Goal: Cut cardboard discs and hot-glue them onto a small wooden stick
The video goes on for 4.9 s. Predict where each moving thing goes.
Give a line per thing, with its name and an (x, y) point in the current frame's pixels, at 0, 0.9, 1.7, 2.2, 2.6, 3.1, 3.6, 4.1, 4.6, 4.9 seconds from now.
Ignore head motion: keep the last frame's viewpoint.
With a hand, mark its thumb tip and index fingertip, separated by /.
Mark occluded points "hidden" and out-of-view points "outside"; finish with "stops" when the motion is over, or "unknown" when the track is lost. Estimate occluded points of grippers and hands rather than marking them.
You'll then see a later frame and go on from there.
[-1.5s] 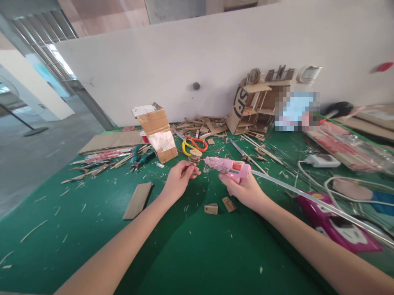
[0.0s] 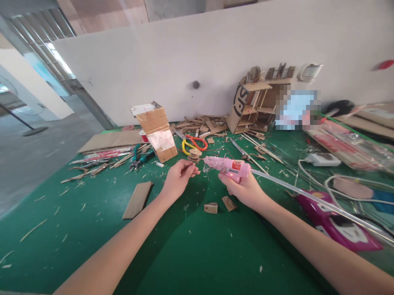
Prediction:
right hand: (220, 174)/(217, 171) (220, 174)/(216, 165) (220, 173)/(216, 164) (220, 173)/(215, 164) (220, 174)/(216, 166) (220, 174)/(217, 168) (220, 175)/(218, 172) (220, 175)/(217, 170) stops

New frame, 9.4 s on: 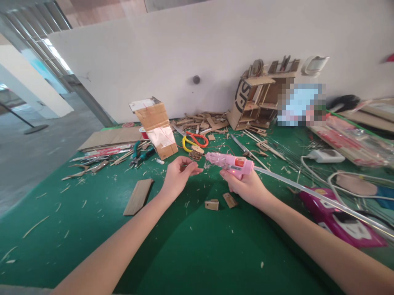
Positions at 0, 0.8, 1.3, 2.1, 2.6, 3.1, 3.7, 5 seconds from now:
pink hot glue gun: (234, 163) (234, 163) (235, 162) (224, 162) (222, 163) (227, 173) (235, 188) (235, 188)
left hand: (198, 162)/(193, 164) (195, 159)/(196, 164) (192, 157)/(195, 167) (192, 159)/(190, 163) (193, 159)/(193, 163) (192, 158)/(193, 166) (191, 158)/(194, 167) (188, 157)/(190, 169)
right hand: (222, 171)/(220, 171) (222, 171)/(218, 167) (223, 169)/(220, 165) (219, 171)/(221, 170) (228, 193)/(250, 211) (212, 155)/(198, 147) (204, 148)/(193, 156) (199, 158)/(191, 158)

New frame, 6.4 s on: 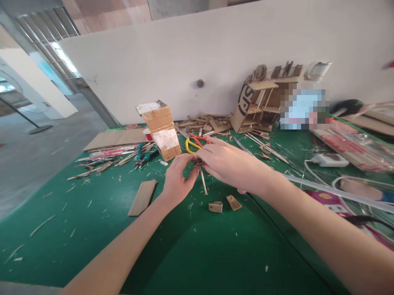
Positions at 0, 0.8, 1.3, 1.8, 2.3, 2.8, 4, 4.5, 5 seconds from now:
pink hot glue gun: (240, 190) (240, 190) (240, 190) (240, 190) (240, 190) (240, 190) (247, 150) (239, 161) (230, 171)
wooden stick with cardboard discs: (199, 163) (198, 164) (199, 163) (199, 164) (195, 161) (192, 158) (193, 161) (196, 158) (195, 157)
left hand: (195, 167)/(198, 160) (194, 166)/(197, 160) (196, 166)/(198, 161) (195, 166)/(199, 161) (190, 164)/(192, 156) (191, 162)/(188, 155) (199, 165)/(193, 159) (196, 162)/(187, 150) (195, 163)/(187, 158)
right hand: (206, 161)/(205, 166) (206, 160)/(205, 167) (204, 161)/(206, 167) (206, 161)/(206, 167) (206, 157)/(204, 157) (235, 185)/(250, 192) (235, 163)/(234, 163) (228, 170)/(227, 173) (225, 178)/(220, 175)

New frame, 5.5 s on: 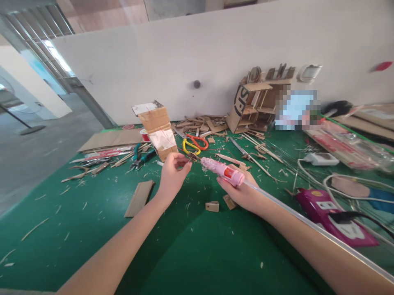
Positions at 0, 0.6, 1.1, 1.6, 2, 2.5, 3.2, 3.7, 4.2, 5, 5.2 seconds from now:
right hand: (220, 178)/(216, 173) (220, 178)/(222, 180) (220, 179)/(223, 181) (221, 179)/(223, 178) (221, 179)/(222, 179) (221, 178)/(219, 176) (221, 178)/(221, 178) (220, 179)/(220, 179) (221, 178)/(220, 179) (221, 179)/(228, 184) (221, 178)/(229, 184)

